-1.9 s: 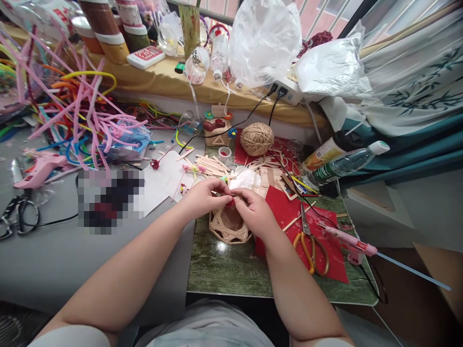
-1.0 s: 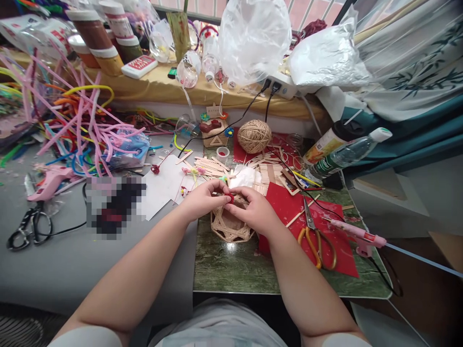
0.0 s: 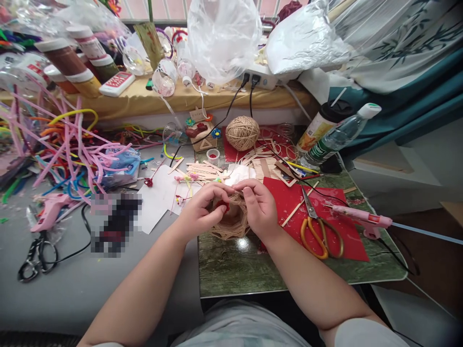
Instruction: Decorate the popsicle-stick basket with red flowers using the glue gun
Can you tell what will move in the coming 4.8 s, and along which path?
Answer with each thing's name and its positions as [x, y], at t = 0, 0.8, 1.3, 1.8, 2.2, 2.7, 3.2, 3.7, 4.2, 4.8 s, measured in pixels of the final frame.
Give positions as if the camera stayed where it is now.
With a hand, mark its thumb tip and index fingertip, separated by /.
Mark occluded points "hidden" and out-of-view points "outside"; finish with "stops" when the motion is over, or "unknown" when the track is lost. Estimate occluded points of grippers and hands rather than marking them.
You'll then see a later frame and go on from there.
woven popsicle-stick basket: [231, 218] [223, 223] [229, 220] stops
small red flower: [224, 206] [220, 201] [225, 201] [201, 180] [214, 185] [217, 193] [217, 192] [215, 189] stops
pink hot glue gun: [367, 220] [367, 220] [367, 220] [367, 220] [367, 220] [374, 221] [402, 223] [291, 206] [254, 210] [252, 214]
left hand: [225, 207]/[229, 203] [226, 201]/[226, 197] [227, 198]/[225, 193] [198, 177]/[194, 174] [214, 184]/[210, 178] [217, 191]/[214, 186] [216, 191]/[214, 184] [213, 188]/[213, 183] [210, 188]/[211, 186] [209, 189]/[210, 186]
right hand: [246, 187]/[236, 189] [235, 187]/[231, 190] [253, 178]/[252, 180] [256, 179]/[256, 179] [291, 216]/[280, 212] [366, 230]/[387, 218] [379, 227]/[373, 223] [277, 221]/[265, 201] [243, 219]/[239, 212] [241, 221]/[236, 214]

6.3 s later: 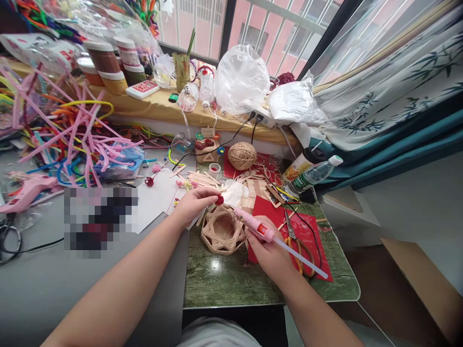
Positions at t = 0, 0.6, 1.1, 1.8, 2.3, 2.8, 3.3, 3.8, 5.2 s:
small red flower: [219, 200] [224, 209] stops
pink hot glue gun: [258, 227] [285, 221] [283, 222] [285, 222] [294, 219] [345, 235] [342, 234] [335, 245] [330, 244]
left hand: [220, 197]/[220, 194] [223, 206]/[223, 205] [222, 207]/[224, 204] [230, 208]/[229, 205] [230, 207]/[228, 205] [219, 191]/[217, 193] [223, 194]/[220, 196] [220, 191]/[217, 193] [229, 211]/[230, 206]
right hand: [247, 227]/[244, 223] [271, 222]/[269, 224] [270, 222]/[269, 222] [272, 222]/[270, 218] [282, 223]/[281, 218] [334, 237]/[330, 230] [330, 238]/[325, 231] [330, 253]/[338, 249] [232, 206]/[227, 206]

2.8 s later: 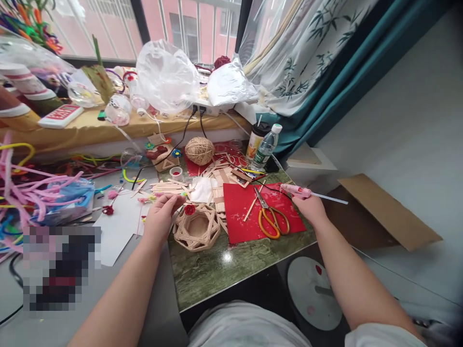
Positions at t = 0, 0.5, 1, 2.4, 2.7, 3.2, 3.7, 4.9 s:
small red flower: [190, 209] [190, 209] [190, 209] [188, 210] [188, 210] [189, 209] [191, 209] [198, 201]
pink hot glue gun: [298, 193] [296, 193] [295, 204] stops
left hand: [177, 197]/[179, 199] [183, 198]/[184, 200] [177, 197]/[179, 199] [192, 212]/[194, 207] [194, 210]/[194, 208] [193, 209]/[194, 204] [193, 209]/[194, 204] [188, 210]/[192, 194]
right hand: [294, 198]/[290, 192] [292, 199]/[288, 195] [295, 212]/[301, 206] [193, 206]/[190, 208] [197, 203]/[193, 206] [199, 203]/[196, 205] [201, 204]/[197, 204] [209, 211]/[206, 194]

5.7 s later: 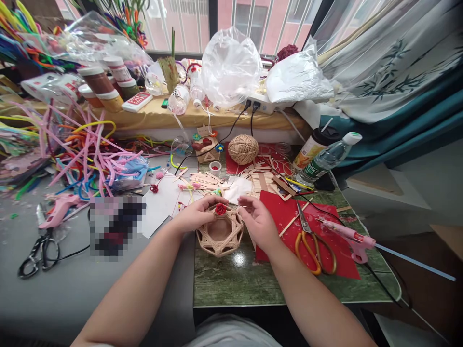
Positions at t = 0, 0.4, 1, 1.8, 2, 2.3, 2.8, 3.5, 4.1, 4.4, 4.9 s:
woven popsicle-stick basket: [220, 232] [222, 220] [222, 224] [234, 214] [241, 206] [233, 207] [232, 208] [237, 202] [237, 202] stops
small red flower: [220, 209] [216, 197] [218, 203] [237, 194] [246, 188] [238, 187] [241, 193] [254, 199] [255, 199] [255, 203] [258, 203]
left hand: [221, 219]/[228, 203] [219, 208]/[220, 189] [223, 204]/[227, 198] [218, 198]/[225, 189] [222, 202]/[227, 189] [217, 199]/[223, 187] [216, 197]/[218, 185] [226, 205]/[226, 184] [224, 204]/[226, 184] [224, 205]/[223, 185] [228, 208]/[226, 187]
right hand: [239, 209]/[239, 199] [234, 214]/[235, 197] [232, 219]/[233, 200] [246, 211]/[251, 195] [252, 207]/[259, 193] [254, 208]/[254, 192] [243, 213]/[251, 192] [244, 209]/[260, 190] [244, 209]/[257, 190] [256, 203]/[256, 191] [255, 203]/[256, 192]

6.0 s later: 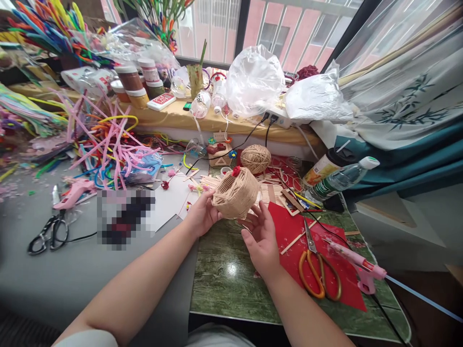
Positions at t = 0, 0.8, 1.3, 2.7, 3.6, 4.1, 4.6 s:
woven popsicle-stick basket: [236, 195] [220, 245] [224, 245] [225, 254] stops
small red flower: [237, 172] [218, 225] [227, 223] [227, 228] stops
small red flower: [226, 173] [226, 173] [226, 173] hidden [253, 213] [256, 214] [252, 211]
left hand: [217, 191]/[229, 190] [214, 185]/[208, 190] [220, 192]/[219, 195] [232, 179]/[229, 167] [237, 184]/[232, 176] [230, 171]/[224, 164] [226, 179]/[222, 170]
right hand: [244, 229]/[261, 202] [232, 250]/[231, 219] [235, 232]/[234, 219] [240, 241]/[234, 218] [262, 212]/[258, 209] [267, 211]/[262, 209] [261, 214]/[263, 208]

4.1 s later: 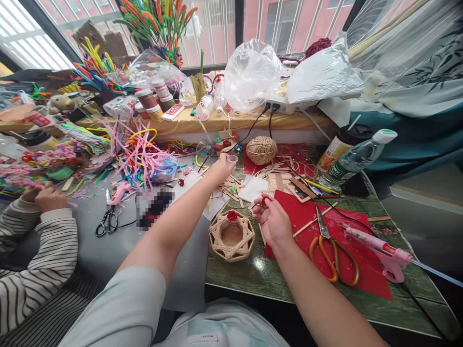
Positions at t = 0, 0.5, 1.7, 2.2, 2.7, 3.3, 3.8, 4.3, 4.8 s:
woven popsicle-stick basket: [232, 236] [232, 236] [231, 235] [230, 234] [231, 234] [232, 222] [232, 216] [230, 215] [227, 214]
small red flower: [232, 216] [232, 216] [232, 215] [232, 214] [232, 214] [228, 199] stops
small red flower: [263, 202] [259, 200] [259, 201] [254, 202] [258, 203] [259, 200] [249, 203] [243, 204] [231, 222]
left hand: [234, 164]/[230, 158] [232, 172]/[228, 164] [214, 242]/[239, 209] [235, 214]/[242, 211] [225, 234]/[243, 212] [233, 207]/[239, 201] [231, 203]/[237, 194] [233, 207]/[238, 194] [228, 192]/[237, 194]
right hand: [265, 196]/[263, 196] [258, 198]/[262, 194] [257, 202]/[261, 193] [251, 202]/[253, 195] [261, 194]/[259, 200] [262, 194]/[263, 198] [247, 205]/[248, 201] [244, 208]/[242, 205] [233, 230]/[229, 225]

